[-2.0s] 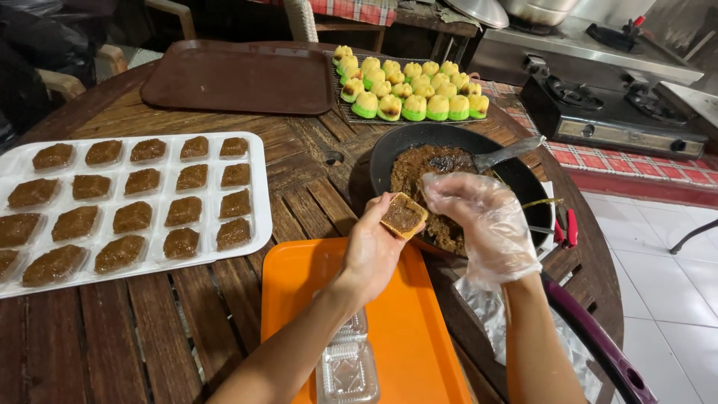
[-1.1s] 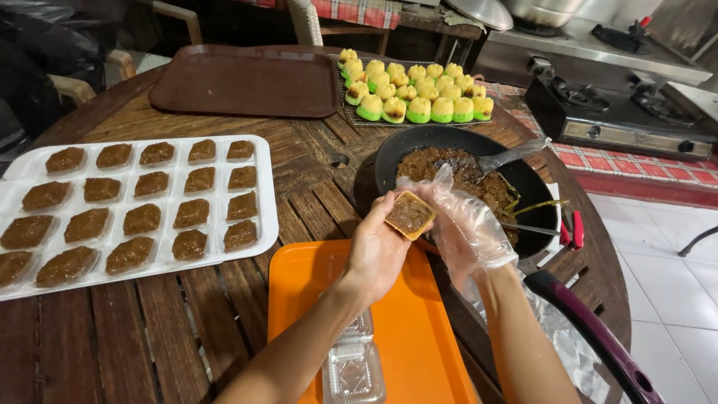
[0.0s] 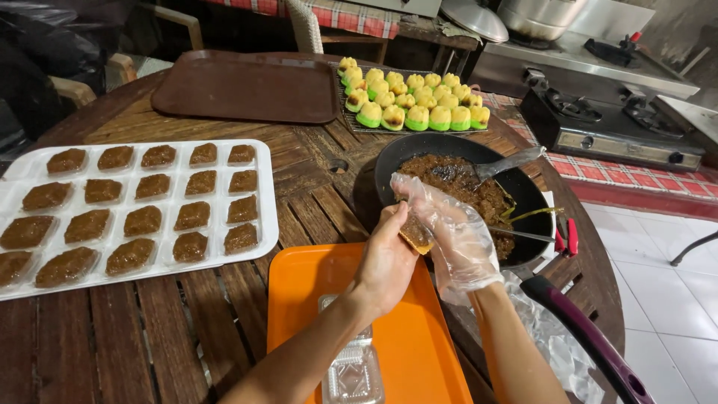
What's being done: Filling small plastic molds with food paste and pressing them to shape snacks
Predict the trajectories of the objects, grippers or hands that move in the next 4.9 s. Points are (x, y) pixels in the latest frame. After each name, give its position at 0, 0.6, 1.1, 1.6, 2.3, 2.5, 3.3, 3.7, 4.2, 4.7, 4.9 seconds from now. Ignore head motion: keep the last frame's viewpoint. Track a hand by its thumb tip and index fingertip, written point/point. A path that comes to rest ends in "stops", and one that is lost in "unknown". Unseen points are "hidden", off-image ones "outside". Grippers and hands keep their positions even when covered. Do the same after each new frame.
small yellow plastic mold: (415, 233) (418, 231) (417, 245) (408, 232) (393, 212) (394, 214) (410, 224) (405, 232) (410, 237) (409, 233) (411, 228)
left hand: (404, 203)/(403, 218) (402, 199)/(415, 204) (392, 196)/(427, 208) (386, 196)/(414, 207) (372, 186)/(390, 188) (380, 188)/(394, 186) (391, 200)/(401, 207) (388, 202)/(393, 219) (397, 206)/(398, 224) (389, 203)/(397, 217) (390, 202)/(400, 214)
right hand: (392, 200)/(397, 181) (417, 181)/(405, 176) (406, 222)/(390, 197) (411, 201)/(395, 182) (423, 187)/(416, 208) (417, 196)/(417, 211) (400, 215)/(400, 203) (403, 205)/(391, 190) (403, 205)/(391, 207) (410, 196)/(399, 193) (410, 192)/(402, 193)

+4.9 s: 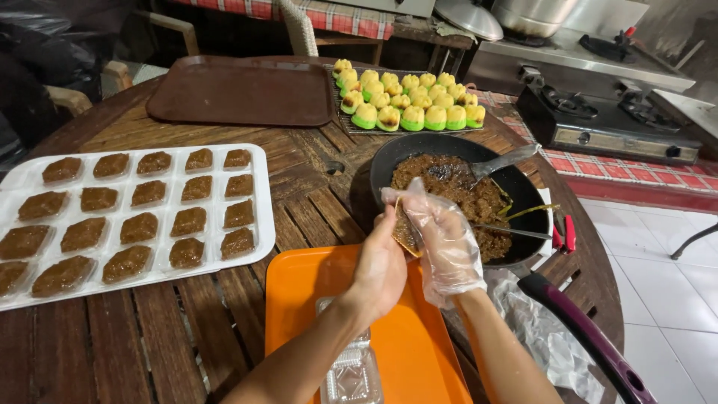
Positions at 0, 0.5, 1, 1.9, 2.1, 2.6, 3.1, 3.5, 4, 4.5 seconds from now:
small yellow plastic mold: (406, 228) (402, 213) (395, 220) (390, 223) (391, 226) (389, 225) (396, 224) stops
left hand: (385, 203)/(396, 214) (381, 204)/(400, 199) (375, 194)/(401, 193) (373, 197)/(386, 203) stops
right hand: (404, 192)/(396, 193) (378, 233)/(382, 185) (388, 232)/(383, 197) (441, 243)/(444, 251) (429, 241)/(429, 246) (447, 253)/(435, 246) (421, 219)/(421, 214) (424, 203)/(420, 203) (412, 214)/(411, 210) (411, 216)/(404, 212)

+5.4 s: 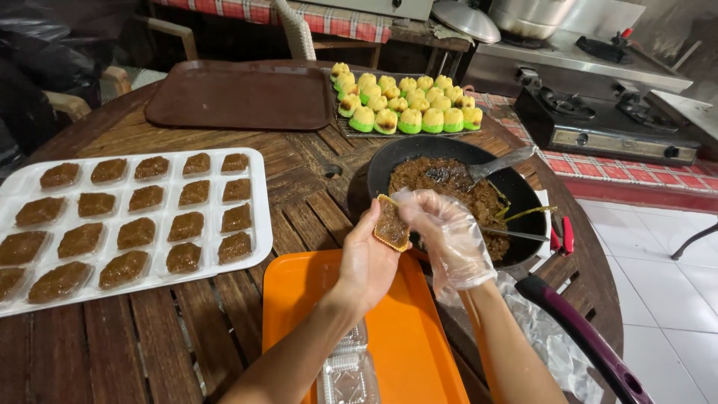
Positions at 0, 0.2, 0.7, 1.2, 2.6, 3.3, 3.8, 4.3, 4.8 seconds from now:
left hand: (377, 197)/(381, 209) (379, 194)/(385, 210) (382, 202)/(390, 217) (386, 203)/(394, 217) (373, 197)/(378, 200) (366, 205)/(373, 209) (375, 209)/(380, 212) (379, 208)/(383, 212) (371, 202)/(375, 211)
right hand: (399, 210)/(397, 204) (387, 211)/(387, 196) (390, 212)/(384, 198) (388, 209)/(388, 185) (383, 195)/(391, 172) (410, 192)/(388, 172) (388, 212)/(389, 200) (387, 205)/(386, 197) (369, 224)/(373, 182)

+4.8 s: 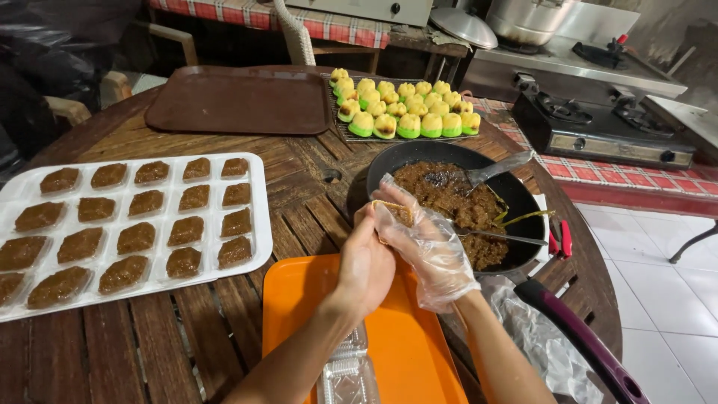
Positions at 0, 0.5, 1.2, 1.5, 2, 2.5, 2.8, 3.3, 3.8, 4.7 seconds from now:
right hand: (369, 229)/(372, 187) (384, 225)/(384, 192) (420, 195)/(398, 185) (417, 195)/(395, 185) (417, 193)/(397, 181) (413, 194)/(395, 183) (407, 194)/(393, 182) (395, 197)/(388, 182) (392, 199)/(389, 182) (395, 224)/(378, 188)

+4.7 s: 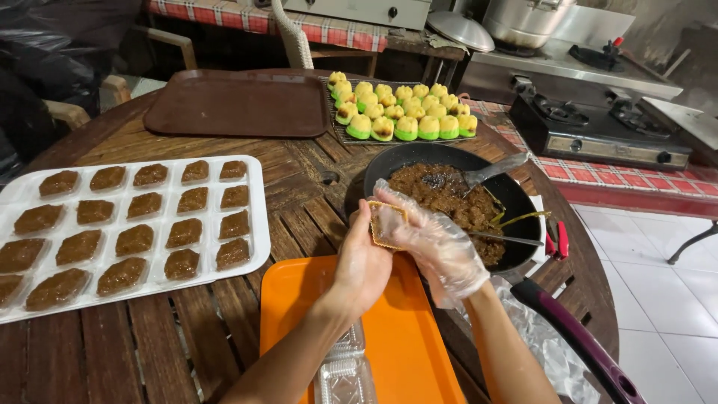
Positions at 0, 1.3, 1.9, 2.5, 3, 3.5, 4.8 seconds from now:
small yellow plastic mold: (387, 226) (395, 224) (412, 247) (443, 251) (414, 263) (415, 261) (389, 284)
clear plastic clamshell container: (324, 284) (324, 284) (331, 282) (336, 281) (369, 262) (380, 255) (389, 255)
left hand: (365, 197)/(373, 218) (371, 199)/(379, 213) (391, 206)/(392, 204) (328, 290)/(308, 287) (348, 243)/(345, 249) (368, 236)/(384, 240) (382, 254)/(397, 251)
right hand: (391, 224)/(375, 189) (440, 207)/(406, 190) (428, 238)/(416, 222) (466, 241)/(445, 221) (431, 260)/(422, 231) (445, 267)/(425, 236) (420, 303)/(417, 277)

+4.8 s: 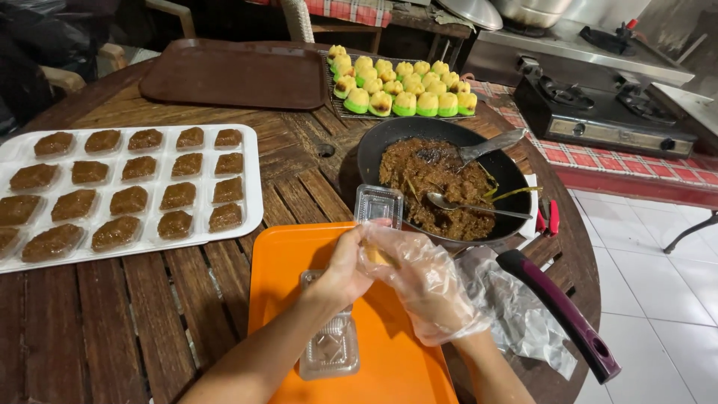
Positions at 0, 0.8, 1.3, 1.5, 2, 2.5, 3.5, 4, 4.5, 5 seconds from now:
small yellow plastic mold: (378, 254) (380, 248) (379, 249) (372, 249) (373, 253) (375, 252) (425, 221) (411, 254) (378, 277) hidden
clear plastic clamshell container: (378, 224) (378, 223) (379, 223) (369, 221) (373, 221) (379, 220) (373, 228) (350, 213) (354, 206) (379, 227)
left hand: (372, 224)/(387, 222) (375, 216)/(388, 227) (382, 221)/(389, 227) (375, 222)/(382, 221) (378, 224)/(380, 224) (367, 211)/(388, 221) (355, 203)/(389, 212) (325, 187)/(360, 189) (332, 180)/(366, 189) (369, 197)/(390, 227)
right hand: (407, 272)/(405, 248) (387, 263)/(381, 222) (400, 256)/(389, 223) (390, 258)/(386, 223) (396, 249)/(383, 228) (394, 237)/(385, 224) (457, 190)/(440, 189) (422, 220)/(416, 214) (405, 249)/(399, 244) (352, 290)/(357, 254)

